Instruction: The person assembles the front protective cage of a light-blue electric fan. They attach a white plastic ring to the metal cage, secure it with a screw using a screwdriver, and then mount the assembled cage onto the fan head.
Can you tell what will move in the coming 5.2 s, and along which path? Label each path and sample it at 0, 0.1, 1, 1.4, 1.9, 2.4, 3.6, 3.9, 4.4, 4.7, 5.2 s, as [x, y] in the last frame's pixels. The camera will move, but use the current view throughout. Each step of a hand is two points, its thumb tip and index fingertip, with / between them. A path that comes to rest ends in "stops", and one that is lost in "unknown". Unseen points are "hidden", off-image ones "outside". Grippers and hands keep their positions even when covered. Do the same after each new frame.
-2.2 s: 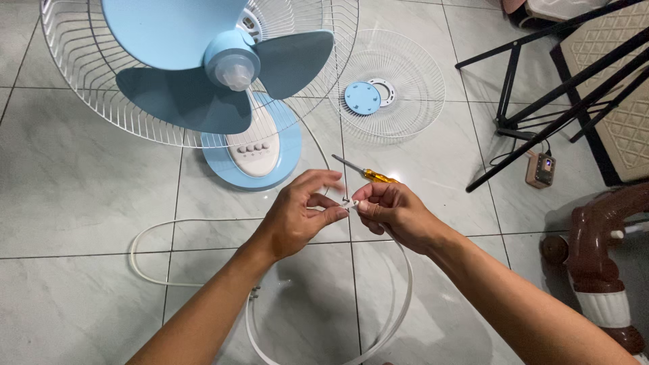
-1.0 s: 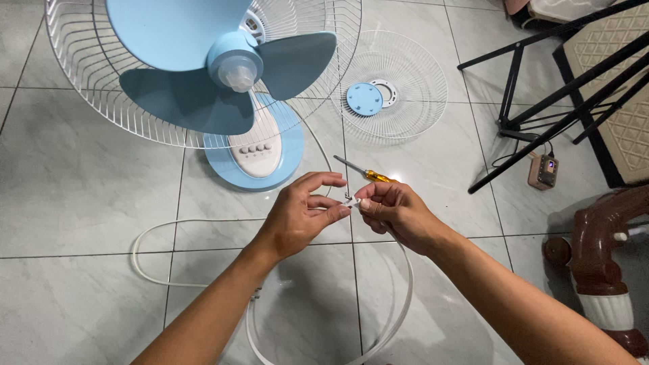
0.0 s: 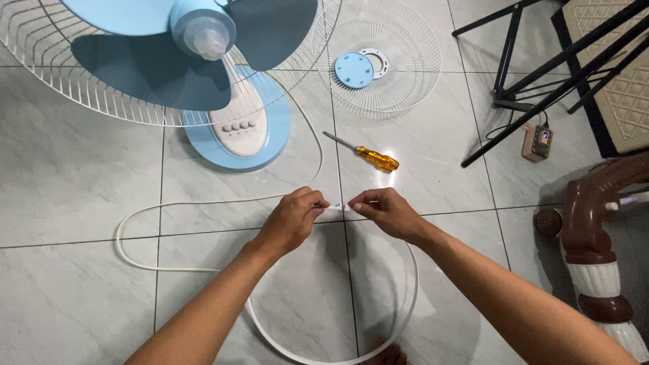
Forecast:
white plastic rim ring: [413, 302] [415, 299] [413, 293] [412, 292] [409, 291] [405, 292] [398, 295] stops
small metal screw: [342, 206] [347, 200] [345, 201] [345, 203] [346, 202] hidden [348, 242] hidden hidden hidden [362, 217]
left hand: [321, 209]/[324, 209] [314, 201]/[317, 198] [338, 202]/[337, 206] [336, 198]/[339, 201] [338, 198]/[340, 201] [344, 199]/[341, 200] [347, 244]/[347, 232] [350, 243]/[348, 240] [309, 210]/[310, 202] [341, 202]/[338, 190] [355, 197]/[348, 193]
right hand: [355, 207]/[350, 210] [359, 201]/[355, 202] [356, 203]/[352, 206] [357, 203]/[352, 208] [356, 204]/[352, 204] [357, 205]/[356, 208] [391, 220]/[390, 220] [382, 221]/[379, 220] [372, 217]/[371, 215] [370, 214]/[367, 211] [371, 219]/[372, 213]

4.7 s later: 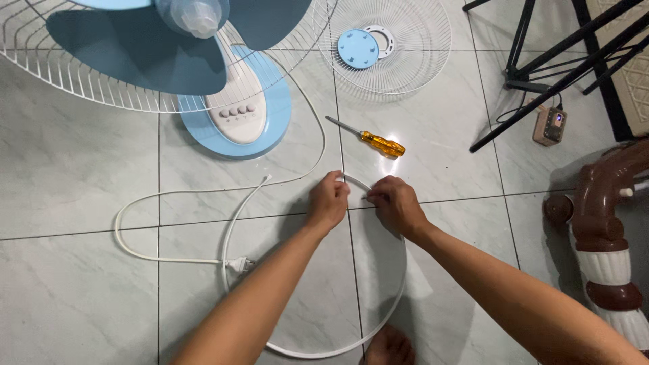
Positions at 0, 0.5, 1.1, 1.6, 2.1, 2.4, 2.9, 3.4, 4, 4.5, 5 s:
white plastic rim ring: [403, 284] [398, 284] [406, 280] [417, 275] [403, 261] stops
white wire front fan cage: [383, 40] [383, 40] [383, 40] [383, 40] [383, 40] [383, 40] [383, 40] [396, 27] [401, 63] [405, 92] [439, 138]
light-blue round center cap: [357, 49] [357, 49] [357, 49] [357, 49] [357, 49] [357, 49] [357, 49] [373, 51] [428, 72] [535, 176] [437, 142]
small metal screw: hidden [366, 202] [361, 195] [363, 178] [363, 180] [363, 181] [362, 183] [362, 183] [362, 183] hidden hidden
left hand: [344, 185]/[341, 173] [358, 181]/[351, 177] [343, 168]/[345, 166] [342, 171]/[345, 166] [341, 181]/[336, 172] [344, 171]/[341, 165] [357, 107]/[351, 106] [372, 72]/[352, 62] [359, 106]/[351, 97] [371, 150]/[368, 139] [373, 179]/[370, 165]
right hand: [374, 198]/[370, 195] [375, 204]/[376, 198] [370, 200]/[370, 194] [369, 182]/[371, 179] [382, 162]/[382, 160] [360, 178]/[359, 175] [392, 67]/[393, 58] [375, 68]/[389, 56] [442, 58]/[444, 49] [553, 179]/[540, 149] [476, 131]/[435, 118]

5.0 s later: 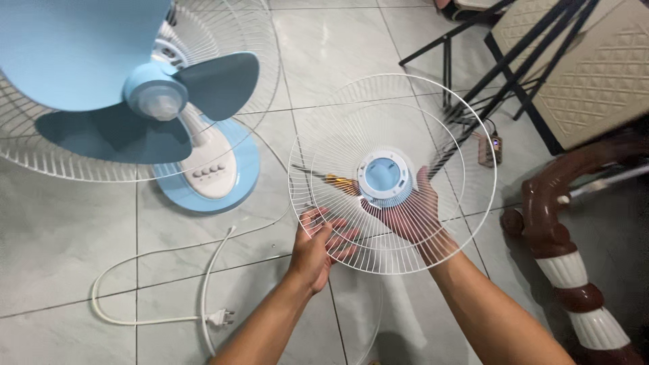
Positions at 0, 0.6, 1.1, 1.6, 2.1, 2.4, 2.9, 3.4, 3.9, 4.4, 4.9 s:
white wire front fan cage: [389, 174] [358, 183] [345, 166] [365, 168] [366, 168] [368, 170] [371, 171] [375, 169] stops
light-blue round center cap: [386, 179] [385, 178] [377, 175] [372, 171] [374, 168] [373, 170] [375, 170] [376, 169] [381, 172] [380, 175] [376, 175]
left hand: [329, 222]/[325, 208] [298, 228]/[301, 215] [312, 229]/[316, 218] [335, 231]/[339, 224] [337, 231]/[344, 222] [336, 232]/[340, 220] [335, 231]/[340, 220] [336, 230]/[339, 219] [337, 229]/[338, 217] stops
right hand: [409, 169]/[375, 161] [404, 162]/[370, 165] [393, 170]/[371, 160] [394, 165]/[370, 159] [394, 163]/[373, 159] [394, 159]/[364, 163] [395, 155]/[363, 164] [394, 154]/[367, 160] [403, 155]/[370, 161] [399, 158]/[370, 165] [397, 159]/[364, 167]

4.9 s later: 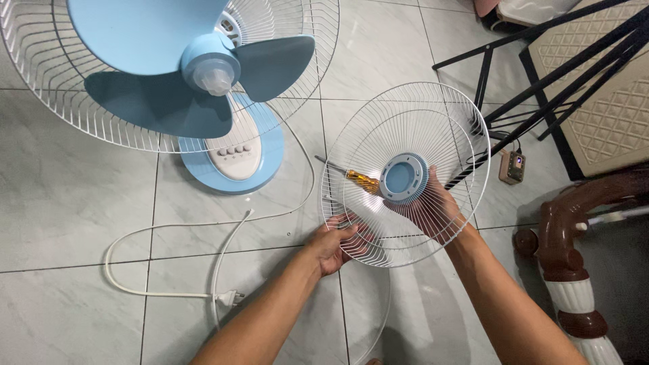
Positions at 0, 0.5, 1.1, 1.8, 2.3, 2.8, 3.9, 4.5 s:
left hand: [355, 226]/[355, 214] [361, 226]/[360, 217] [362, 229]/[360, 221] [360, 229]/[360, 220] [361, 231]/[359, 220] [360, 230]/[357, 220] [357, 232]/[353, 226] [364, 234]/[362, 229]
right hand: [434, 165]/[397, 168] [479, 182]/[409, 172] [448, 180]/[408, 179] [449, 178]/[405, 179] [454, 179]/[405, 179] [460, 178]/[407, 179] [488, 194]/[413, 179] [481, 189]/[413, 177]

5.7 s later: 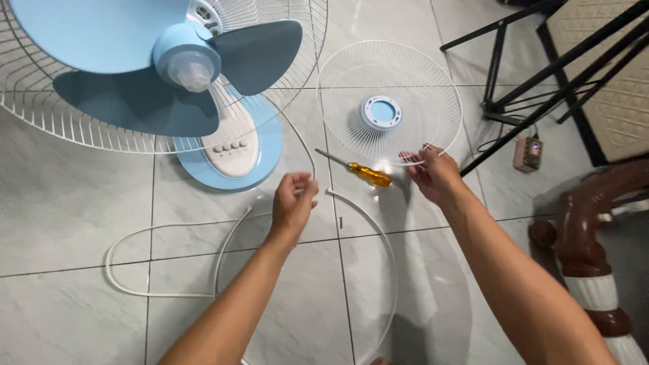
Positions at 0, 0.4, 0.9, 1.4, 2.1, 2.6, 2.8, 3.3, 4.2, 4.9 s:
white plastic rim ring: [394, 289] [394, 289] [394, 289] [398, 307] [443, 333] [443, 332] [443, 329] [441, 325] [441, 327] [420, 331]
small metal screw: [341, 222] [341, 222] hidden hidden [347, 210] [347, 214] [346, 213] [350, 216] [356, 211] [355, 218]
left hand: [315, 181]/[310, 176] [306, 229]/[303, 225] [331, 190]/[335, 185] [337, 199]/[337, 196] [336, 220]/[335, 211] [342, 218]/[343, 210] [343, 218]/[343, 209] [347, 221]/[346, 213] [272, 237]/[268, 226] [316, 236]/[330, 217]
right hand: [421, 153]/[418, 148] [413, 156]/[423, 160] [344, 224]/[342, 222] [349, 225]/[351, 225] [354, 217]/[353, 211] [352, 222]/[351, 217] [353, 220]/[353, 218] [357, 222]/[358, 221] [363, 219]/[361, 212] [369, 230]/[364, 223]

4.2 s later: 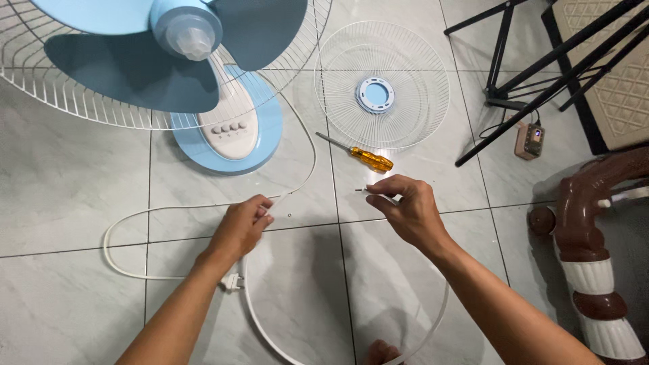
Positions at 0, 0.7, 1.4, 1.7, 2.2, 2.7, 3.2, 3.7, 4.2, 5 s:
white plastic rim ring: [444, 306] [424, 307] [418, 305] [422, 311] [414, 312] [413, 314] [404, 318] stops
small metal screw: [361, 190] [362, 193] [367, 196] [364, 199] [364, 203] [360, 207] [350, 215] [350, 215] [352, 212] [354, 207]
tiny metal nut: [289, 215] hidden hidden hidden hidden hidden [345, 216] [346, 216] [349, 213] [351, 209]
left hand: [276, 217]/[271, 206] [323, 211]/[338, 191] [343, 216]/[353, 199] [334, 210]/[341, 200] [289, 218]/[286, 214] [292, 215]/[293, 215] [344, 217]/[344, 216] [339, 216]/[343, 214] [343, 216]/[348, 213] [345, 213]/[350, 210]
right hand: [369, 197]/[367, 190] [378, 205]/[373, 197] [377, 204]/[377, 193] [373, 205]/[375, 197] [375, 209]/[374, 204] [368, 212]/[368, 208] [358, 222]/[357, 212] [358, 221]/[358, 213] [359, 219]/[360, 210] [361, 214]/[363, 207]

